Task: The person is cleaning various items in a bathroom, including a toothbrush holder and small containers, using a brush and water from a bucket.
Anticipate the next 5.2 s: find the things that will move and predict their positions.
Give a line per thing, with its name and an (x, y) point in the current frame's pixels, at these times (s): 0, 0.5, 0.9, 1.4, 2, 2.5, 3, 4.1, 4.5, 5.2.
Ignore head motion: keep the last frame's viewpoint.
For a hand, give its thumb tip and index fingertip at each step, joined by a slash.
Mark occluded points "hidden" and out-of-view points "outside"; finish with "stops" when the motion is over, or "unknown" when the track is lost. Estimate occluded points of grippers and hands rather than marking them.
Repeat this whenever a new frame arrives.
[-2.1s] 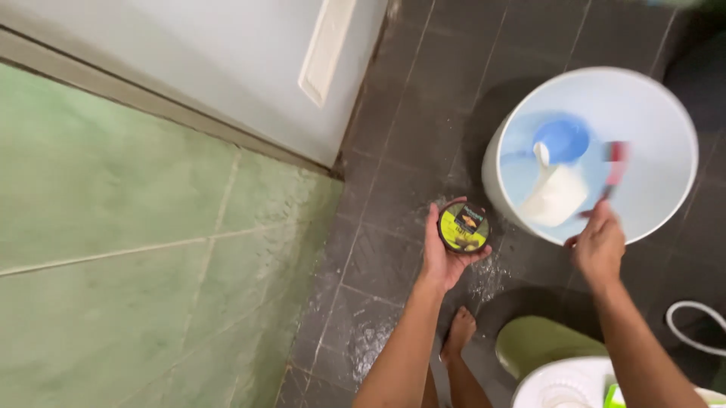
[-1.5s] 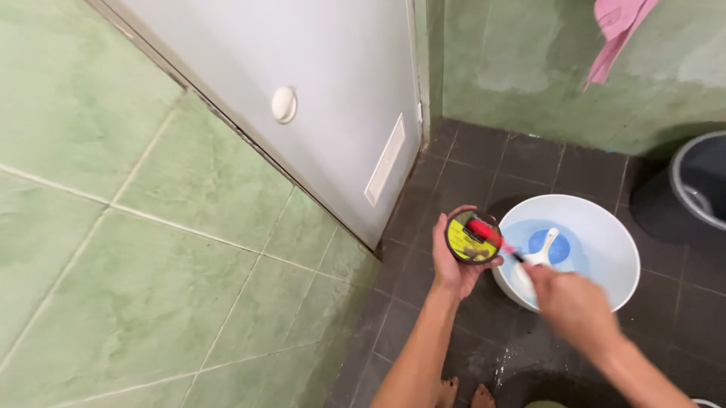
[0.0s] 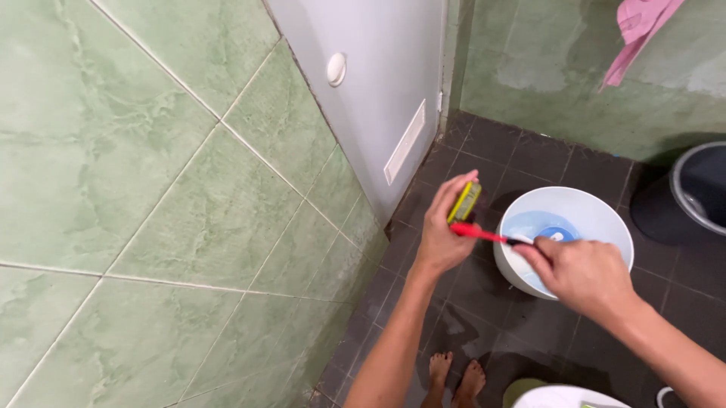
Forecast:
round yellow and dark jar: (463, 204) (454, 197) (477, 204) (463, 198) (473, 208) (469, 217) (479, 230) (563, 389) (521, 309) (465, 216)
red and black toothbrush: (503, 239) (521, 216) (528, 215) (521, 219) (517, 217) (521, 234) (512, 244) outside outside hidden
left hand: (474, 225)/(476, 175) (443, 184)/(462, 175) (472, 195)/(501, 195) (439, 180)/(450, 158) (435, 187)/(471, 178) (435, 198)/(470, 189) (447, 205)/(484, 201) (566, 363)/(571, 384) (512, 287)/(526, 296) (450, 199)/(470, 201)
right hand: (520, 252)/(547, 259) (535, 230)/(544, 250) (527, 236)/(548, 246) (524, 237)/(542, 261) (509, 242)/(530, 257) (522, 258)/(537, 278) (520, 259)/(536, 278) outside (564, 331)/(574, 326) (517, 261)/(537, 264)

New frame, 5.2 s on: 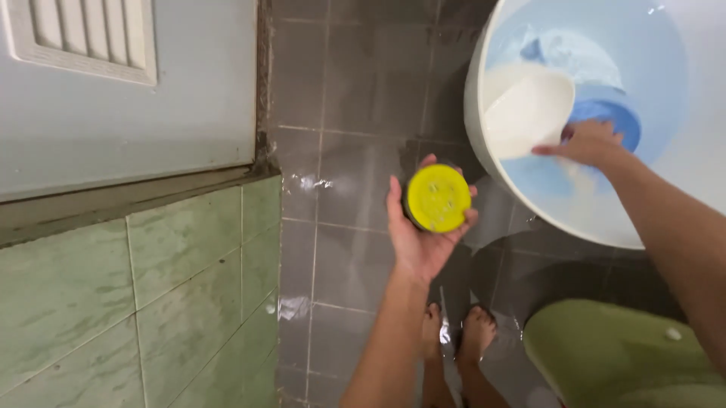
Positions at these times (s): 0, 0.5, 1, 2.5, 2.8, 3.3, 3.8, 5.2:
round yellow and dark jar: (437, 198) (428, 224) (445, 265) (436, 260) (432, 270) (453, 292) (483, 297) hidden
white plastic water dipper: (531, 113) (531, 128) (594, 160) (556, 116) (554, 146) (575, 216) (530, 245) (606, 233)
left hand: (391, 177)/(432, 157) (388, 206)/(429, 184) (415, 225)/(446, 205) (468, 275)/(418, 209) (456, 271)/(420, 216) (425, 255)/(463, 254) (447, 267)/(460, 248) outside
right hand: (537, 154)/(565, 137) (563, 153)/(573, 154) (568, 223)/(590, 228) (580, 162)/(600, 144) (584, 180)/(593, 192) (521, 280)/(534, 291) (510, 279)/(513, 266) outside

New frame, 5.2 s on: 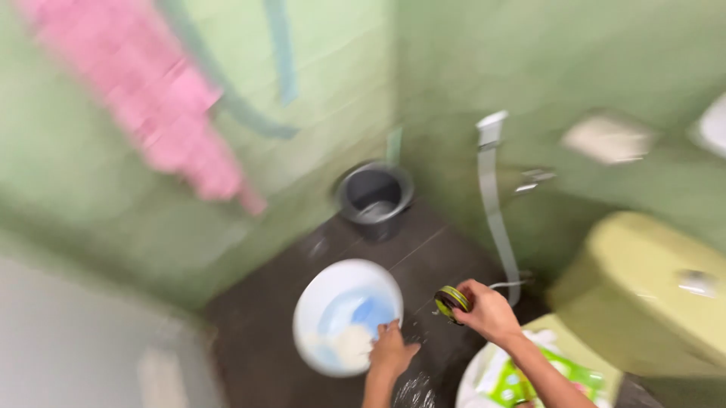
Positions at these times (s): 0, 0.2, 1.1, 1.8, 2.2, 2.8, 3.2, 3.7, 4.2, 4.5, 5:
round yellow and dark jar: (451, 303) (575, 249) (697, 179) (717, 177) (721, 172) stops
small translucent white bottle: hidden outside outside outside outside (712, 125) (718, 128) (705, 134) stops
left hand: (420, 342)/(398, 310) (535, 282)/(524, 260) (706, 187)/(679, 154) (723, 193)/(698, 161) (723, 195)/(700, 173) (684, 162)/(663, 116) (674, 160)/(663, 113) (669, 185)/(662, 150) outside outside outside
right hand: (457, 310)/(462, 293) (601, 256)/(604, 255) outside outside outside (687, 128)/(722, 97) (695, 136)/(709, 112) outside outside outside outside

